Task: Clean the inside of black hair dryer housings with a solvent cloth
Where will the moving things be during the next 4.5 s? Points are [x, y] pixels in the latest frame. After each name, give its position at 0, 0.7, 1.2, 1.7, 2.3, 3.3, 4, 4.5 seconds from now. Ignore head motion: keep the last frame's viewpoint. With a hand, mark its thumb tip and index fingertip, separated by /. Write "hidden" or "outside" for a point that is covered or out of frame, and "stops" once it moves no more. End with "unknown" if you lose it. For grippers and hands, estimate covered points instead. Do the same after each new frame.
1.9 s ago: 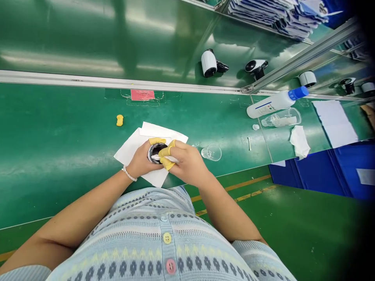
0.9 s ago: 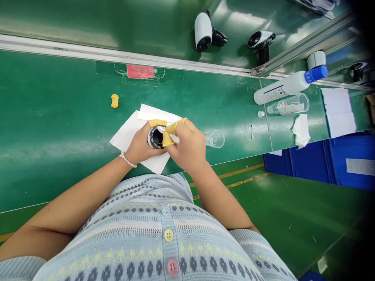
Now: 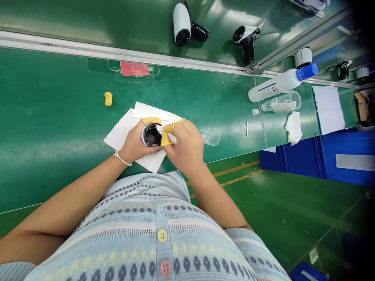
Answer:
small white cleaning cloth: [167, 133] [172, 139] [166, 145] [171, 146] [180, 143] [177, 134] [164, 134] [157, 137]
right hand: [167, 133]/[166, 137] [174, 137]/[173, 142] [173, 150]/[169, 154] [174, 149]/[173, 153] [179, 146]/[180, 149] [173, 136]/[177, 137] [165, 136]/[163, 137] [156, 141]/[155, 142]

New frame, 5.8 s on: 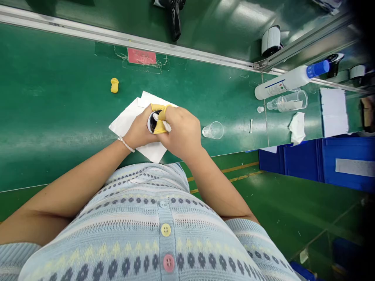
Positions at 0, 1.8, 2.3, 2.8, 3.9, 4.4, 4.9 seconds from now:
black and white hair dryer housing: [153, 123] outside outside stops
black and white hair dryer housing: [172, 8] [172, 8] outside hidden [167, 130] [162, 131] [162, 132]
small white cleaning cloth: [162, 122] hidden hidden hidden [213, 127] [209, 127] [218, 130]
left hand: [170, 134]/[165, 112] outside outside outside [171, 137]/[167, 116] [172, 138]/[168, 118] [172, 140]/[168, 120]

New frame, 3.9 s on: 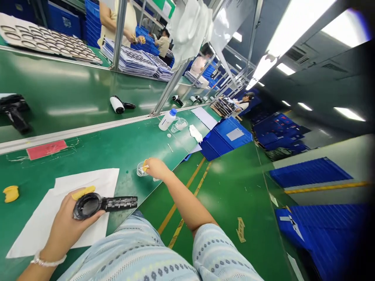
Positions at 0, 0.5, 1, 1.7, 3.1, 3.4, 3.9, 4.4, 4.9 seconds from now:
black and white hair dryer housing: [91, 206] [91, 207] [94, 206] [100, 204] [99, 202] [100, 203] [101, 201] [105, 199] [105, 200]
small white cleaning cloth: [144, 169] [142, 170] [145, 171] [96, 208] [95, 210] [101, 199] [100, 199] [111, 194] [109, 199]
left hand: [101, 208]/[91, 190] [103, 208]/[94, 191] [104, 210]/[94, 193] [105, 212]/[98, 192] [105, 210]/[98, 191] [105, 210]/[98, 190] [107, 209]/[98, 190] stops
right hand: [147, 169]/[145, 168] [146, 171]/[146, 171] [147, 172]/[145, 172] [93, 209]/[94, 211] [92, 207]/[94, 209] [98, 199]/[97, 203] [101, 195]/[102, 198] [108, 193]/[109, 196] [108, 198]/[111, 203]

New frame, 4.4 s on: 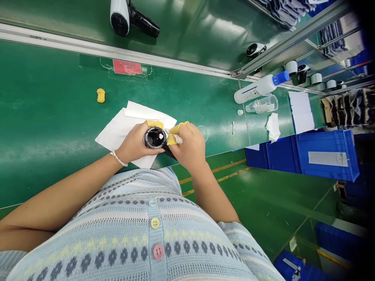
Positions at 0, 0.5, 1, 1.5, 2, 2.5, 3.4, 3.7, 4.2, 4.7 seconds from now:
small white cleaning cloth: [174, 137] [171, 140] [172, 143] [165, 152] [167, 146] [168, 147] [155, 145] [180, 146] [162, 155] [181, 152]
right hand: [173, 134]/[171, 138] [171, 139]/[171, 144] [174, 143]/[172, 147] [170, 155]/[167, 155] [168, 149]/[172, 149] [165, 150]/[170, 151] [159, 149]/[157, 152] [177, 148]/[174, 151] [162, 156]/[163, 163] [181, 150]/[179, 150]

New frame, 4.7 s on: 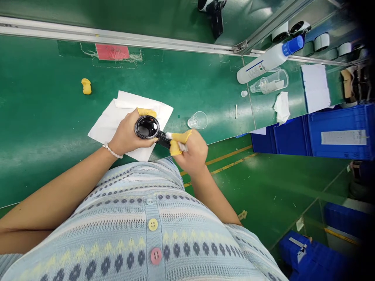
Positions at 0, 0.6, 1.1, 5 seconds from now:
black and white hair dryer housing: [213, 8] [213, 8] [213, 8] [103, 67]
small white cleaning cloth: [176, 141] [165, 135] [166, 123] hidden
left hand: [156, 139]/[152, 117] [155, 140]/[152, 118] [155, 140]/[152, 117] [121, 81]/[122, 67]
right hand: [175, 139]/[173, 140] [168, 130]/[166, 132] [163, 121]/[161, 123] unknown

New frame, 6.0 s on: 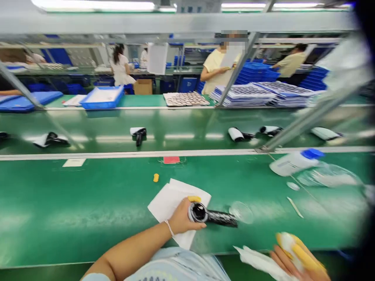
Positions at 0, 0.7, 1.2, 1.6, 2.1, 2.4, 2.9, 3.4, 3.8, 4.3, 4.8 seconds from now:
black and white hair dryer housing: [200, 213] [195, 210] [198, 212] [195, 210] [193, 211] [193, 210] [193, 210] [193, 210] [195, 210] stops
small white cleaning cloth: hidden [239, 209] [245, 214] [204, 213] [202, 211] [202, 210] [199, 213] [199, 213] [200, 215] [206, 208] [217, 210]
left hand: [204, 227]/[197, 200] [202, 219]/[196, 198] [202, 222]/[200, 201] [202, 222]/[201, 202] [201, 221]/[201, 202] [201, 221]/[200, 202] stops

